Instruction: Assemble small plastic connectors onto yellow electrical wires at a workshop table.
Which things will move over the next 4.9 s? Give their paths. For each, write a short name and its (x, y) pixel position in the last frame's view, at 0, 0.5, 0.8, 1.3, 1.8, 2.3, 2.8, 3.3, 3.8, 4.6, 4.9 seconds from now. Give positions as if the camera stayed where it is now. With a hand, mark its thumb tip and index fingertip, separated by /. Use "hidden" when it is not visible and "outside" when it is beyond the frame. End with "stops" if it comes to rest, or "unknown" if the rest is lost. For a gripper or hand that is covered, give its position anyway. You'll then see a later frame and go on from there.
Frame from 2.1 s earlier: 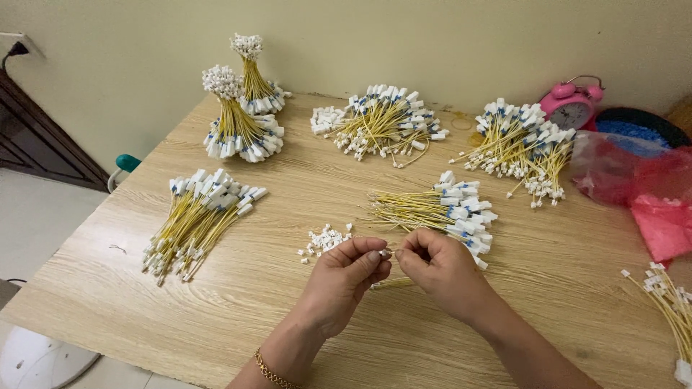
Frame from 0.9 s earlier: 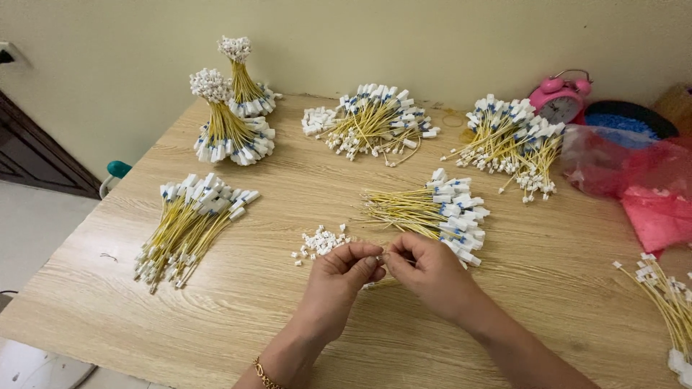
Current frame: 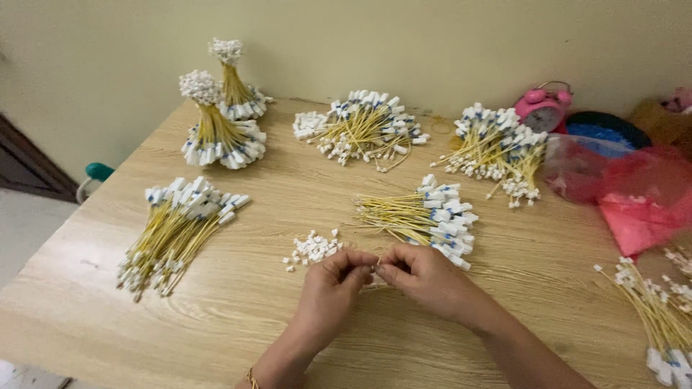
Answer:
yellow wire with white plug: (379, 265) (401, 287) stops
yellow wire with white plug: hidden hidden (393, 198) (404, 196) (392, 252) (371, 259) (371, 255) (371, 257) (370, 262) (378, 258) (401, 261)
left hand: (370, 268)/(376, 264) (366, 278)/(371, 262) (369, 273)/(372, 258) (357, 250)/(349, 219) (374, 260)/(372, 260) (367, 264)/(366, 265) (349, 254)/(359, 252) (356, 260)/(361, 261) (356, 263)/(356, 265) (342, 261)/(341, 252) (341, 254)/(337, 256)
right hand: (381, 265)/(382, 270) (417, 181)/(413, 179) (419, 187)/(415, 189) (446, 184)/(450, 173) (433, 266)/(436, 247) (374, 272)/(375, 258) (383, 260)/(385, 264) (382, 262)/(385, 267) (379, 264)/(382, 271) (386, 260)/(389, 270) (384, 261)/(387, 267)

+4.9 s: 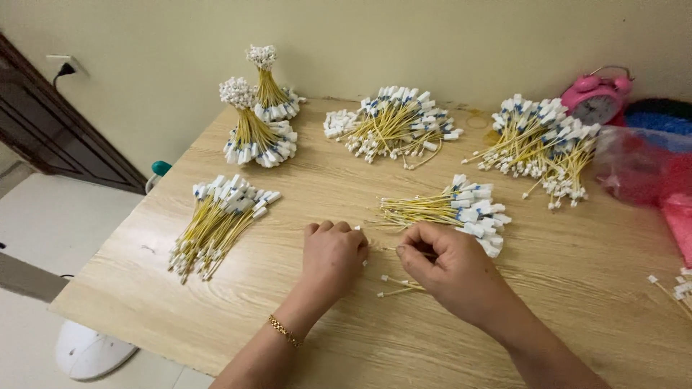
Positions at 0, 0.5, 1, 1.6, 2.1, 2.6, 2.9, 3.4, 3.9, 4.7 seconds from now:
yellow wire with white plug: (422, 253) (402, 249) (400, 247) (422, 254) (419, 254) (419, 250) (419, 248) (430, 281) hidden hidden
left hand: (364, 245)/(361, 247) (376, 243)/(380, 239) (378, 245)/(387, 240) (380, 246)/(388, 242) (383, 250)/(389, 245) (385, 248)/(389, 244) (390, 247)/(393, 243) (389, 267)/(393, 263) (394, 265)/(394, 259) (422, 224)/(411, 191)
right hand: (402, 251)/(407, 258) (407, 249)/(410, 258) (405, 251)/(408, 257) (405, 255)/(414, 257) (402, 255)/(411, 257) (402, 247)/(410, 255) (401, 247)/(406, 253) (475, 176)/(477, 171) (472, 194)/(473, 180) (459, 203)/(463, 186)

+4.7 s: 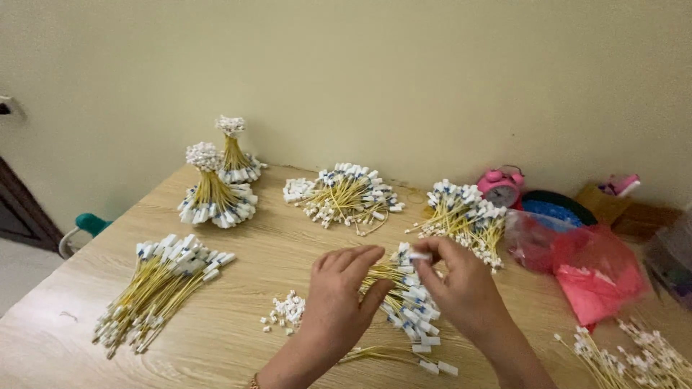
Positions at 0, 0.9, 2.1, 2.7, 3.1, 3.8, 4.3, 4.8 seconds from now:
yellow wire with white plug: (389, 259) (355, 302) (355, 301) (356, 297) (353, 302) (372, 309) stops
left hand: (389, 280)/(381, 251) (349, 305)/(351, 309) (345, 297)/(348, 308) (344, 302)/(350, 301) (341, 298)/(347, 301) (326, 322)/(327, 310) (323, 315)/(320, 314) (332, 305)/(342, 299)
right hand: (417, 263)/(419, 249) (360, 305)/(361, 304) (363, 305)/(361, 307) (366, 305)/(365, 309) (360, 307)/(363, 313) (358, 311)/(360, 317) (360, 311)/(361, 316) (362, 315)/(365, 322)

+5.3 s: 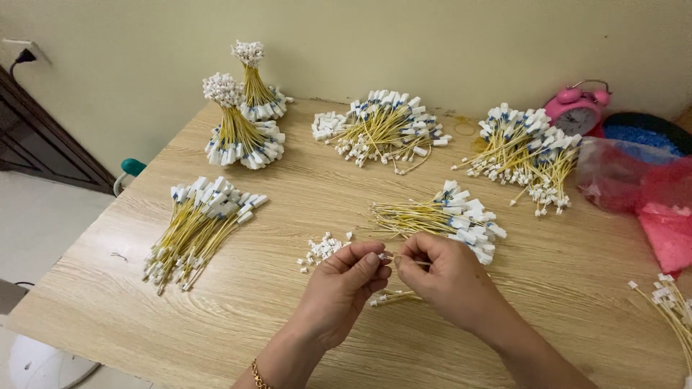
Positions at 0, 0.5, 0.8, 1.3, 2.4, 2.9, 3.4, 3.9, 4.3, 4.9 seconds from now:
yellow wire with white plug: (415, 261) (414, 261) (410, 267) (432, 288) hidden hidden hidden hidden hidden hidden
yellow wire with white plug: hidden hidden hidden (443, 219) (400, 251) (387, 252) (386, 256) (386, 256) (383, 260) (410, 265)
left hand: (372, 257)/(379, 249) (381, 262)/(386, 258) (378, 265)/(384, 263) (386, 277)/(384, 259) (367, 259)/(369, 263) (366, 256)/(376, 251) (370, 259)/(375, 256) (373, 257)/(376, 260) (370, 259)/(371, 263) (356, 271)/(350, 265)
right hand: (400, 262)/(402, 268) (399, 260)/(404, 267) (392, 269)/(397, 274) (494, 230)/(493, 225) (437, 263)/(438, 231) (398, 259)/(400, 260) (396, 261)/(399, 266) (398, 260)/(398, 266) (394, 264)/(394, 266) (393, 265)/(394, 268)

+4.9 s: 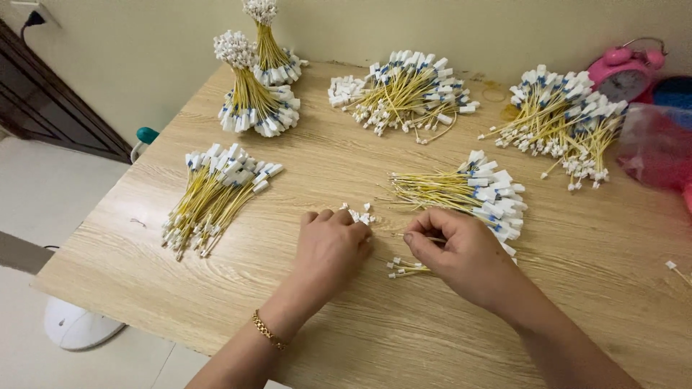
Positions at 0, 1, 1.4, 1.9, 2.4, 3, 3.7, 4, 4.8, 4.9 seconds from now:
yellow wire with white plug: (428, 239) (427, 236) (428, 237) (429, 238) (426, 241) (446, 278) stops
yellow wire with white plug: hidden hidden hidden hidden hidden hidden (451, 184) (457, 174) (417, 227) (423, 231)
left hand: (370, 244)/(364, 238) (383, 232)/(391, 224) (381, 231)/(391, 224) (385, 236)/(392, 229) (391, 239)/(396, 236) (396, 253)/(395, 242) (406, 254)/(406, 238) (415, 220)/(407, 189) (385, 228)/(387, 233) (392, 230)/(394, 237)
right hand: (409, 239)/(411, 242) (413, 235)/(412, 239) (412, 238)/(412, 240) (412, 238)/(415, 241) (410, 242)/(412, 244) (502, 210)/(503, 212) (491, 193)/(502, 188) (510, 174)/(522, 161) (442, 236)/(447, 200) (417, 237)/(422, 215)

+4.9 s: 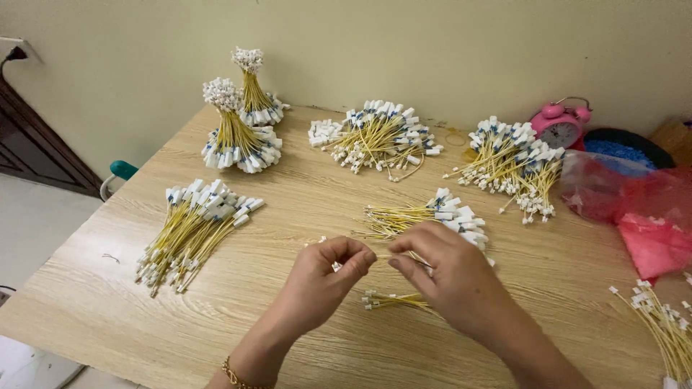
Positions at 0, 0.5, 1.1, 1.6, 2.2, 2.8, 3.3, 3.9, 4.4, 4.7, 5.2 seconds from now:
yellow wire with white plug: (398, 257) (381, 250) (380, 253) (397, 261) (380, 256) (382, 260) (402, 267) (404, 264) (404, 267) stops
small white connector: hidden hidden hidden hidden hidden hidden hidden hidden (349, 254) (364, 262) (362, 264)
left hand: (370, 257)/(372, 263) (362, 255)/(371, 251) (365, 256)/(371, 253) (366, 257)/(364, 261) (364, 257)/(372, 257) (362, 259)/(371, 262) (366, 258)/(372, 266) (328, 286)/(321, 282) (344, 262)/(346, 257) (355, 264)/(361, 255) (356, 266)/(362, 254)
right hand: (393, 263)/(397, 242) (392, 255)/(392, 257) (392, 257)/(391, 261) (386, 265)/(386, 265) (390, 260)/(390, 266) (389, 263)/(392, 269) (389, 266)/(392, 272) (390, 265)/(392, 270) (389, 269)/(390, 275) stops

